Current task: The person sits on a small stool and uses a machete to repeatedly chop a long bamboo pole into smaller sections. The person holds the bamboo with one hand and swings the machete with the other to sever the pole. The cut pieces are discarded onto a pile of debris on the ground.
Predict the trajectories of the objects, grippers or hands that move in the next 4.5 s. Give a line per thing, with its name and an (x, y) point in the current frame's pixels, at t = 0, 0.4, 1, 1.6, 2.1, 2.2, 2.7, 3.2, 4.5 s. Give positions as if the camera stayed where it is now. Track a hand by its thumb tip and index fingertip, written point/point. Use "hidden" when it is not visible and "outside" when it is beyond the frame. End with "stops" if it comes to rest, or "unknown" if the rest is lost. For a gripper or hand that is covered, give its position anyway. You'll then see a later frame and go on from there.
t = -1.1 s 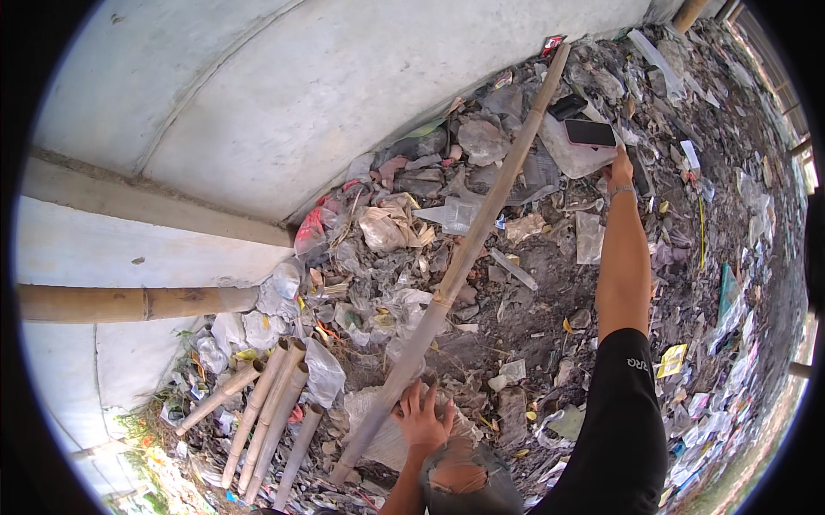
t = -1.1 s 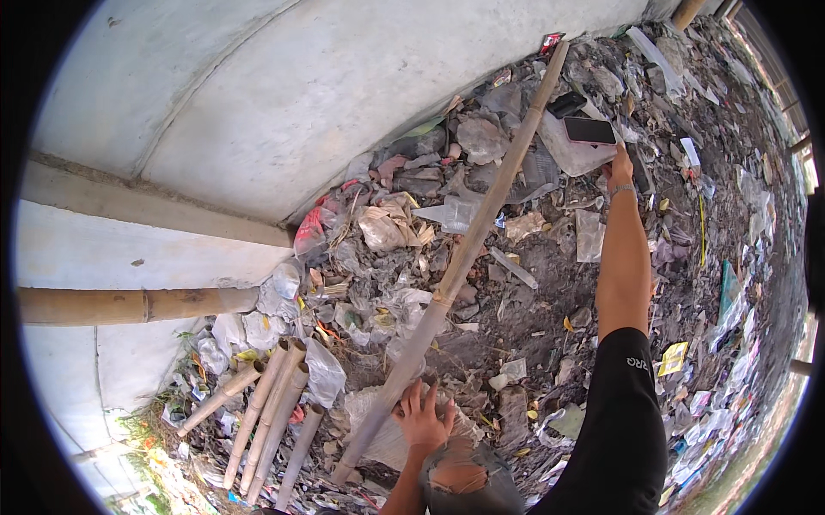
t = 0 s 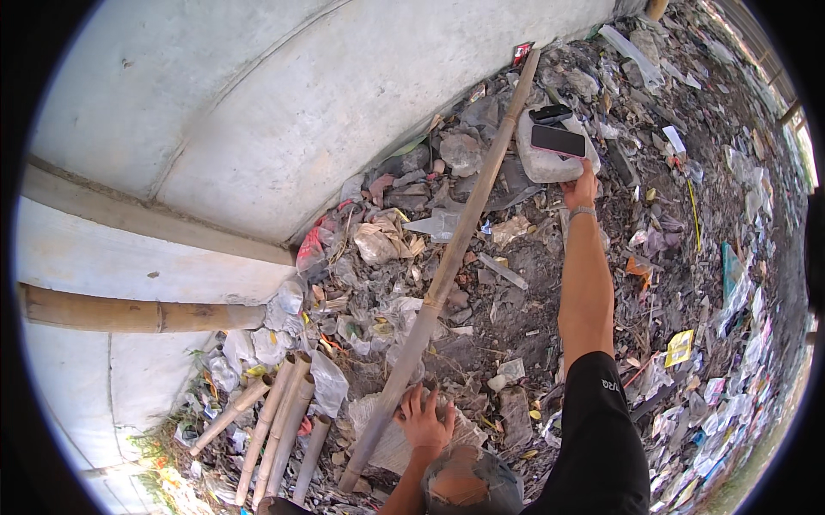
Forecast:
pale stone block: (554, 152) (609, 174) (689, 414) (655, 460) (658, 442) (663, 433) (661, 426) (666, 437) (666, 437)
smartphone in pink case: (558, 140) (627, 182) (696, 430) (664, 472) (666, 460) (669, 451) (671, 442) (675, 454) (675, 454)
small black case: (550, 115) (627, 139) (717, 410) (678, 467) (684, 451) (688, 441) (688, 432) (689, 442) hidden
long bamboo pole: (449, 268) (449, 268) (449, 268) (449, 268) (449, 268) (449, 268) (449, 268) (442, 327) outside
left hand: (451, 405)/(438, 391) (444, 400)/(431, 388) (431, 385)/(415, 373) (422, 379)/(407, 366) (423, 380)/(408, 367) (424, 380)/(408, 366) (426, 380)/(412, 367) (409, 423)/(389, 405) outside
right hand: (584, 157)/(584, 163) (646, 211)/(631, 202) (686, 453)/(682, 441) (650, 486)/(650, 475) (649, 475)/(646, 463) (654, 467)/(650, 455) (658, 457)/(654, 446) (630, 452)/(635, 449) outside

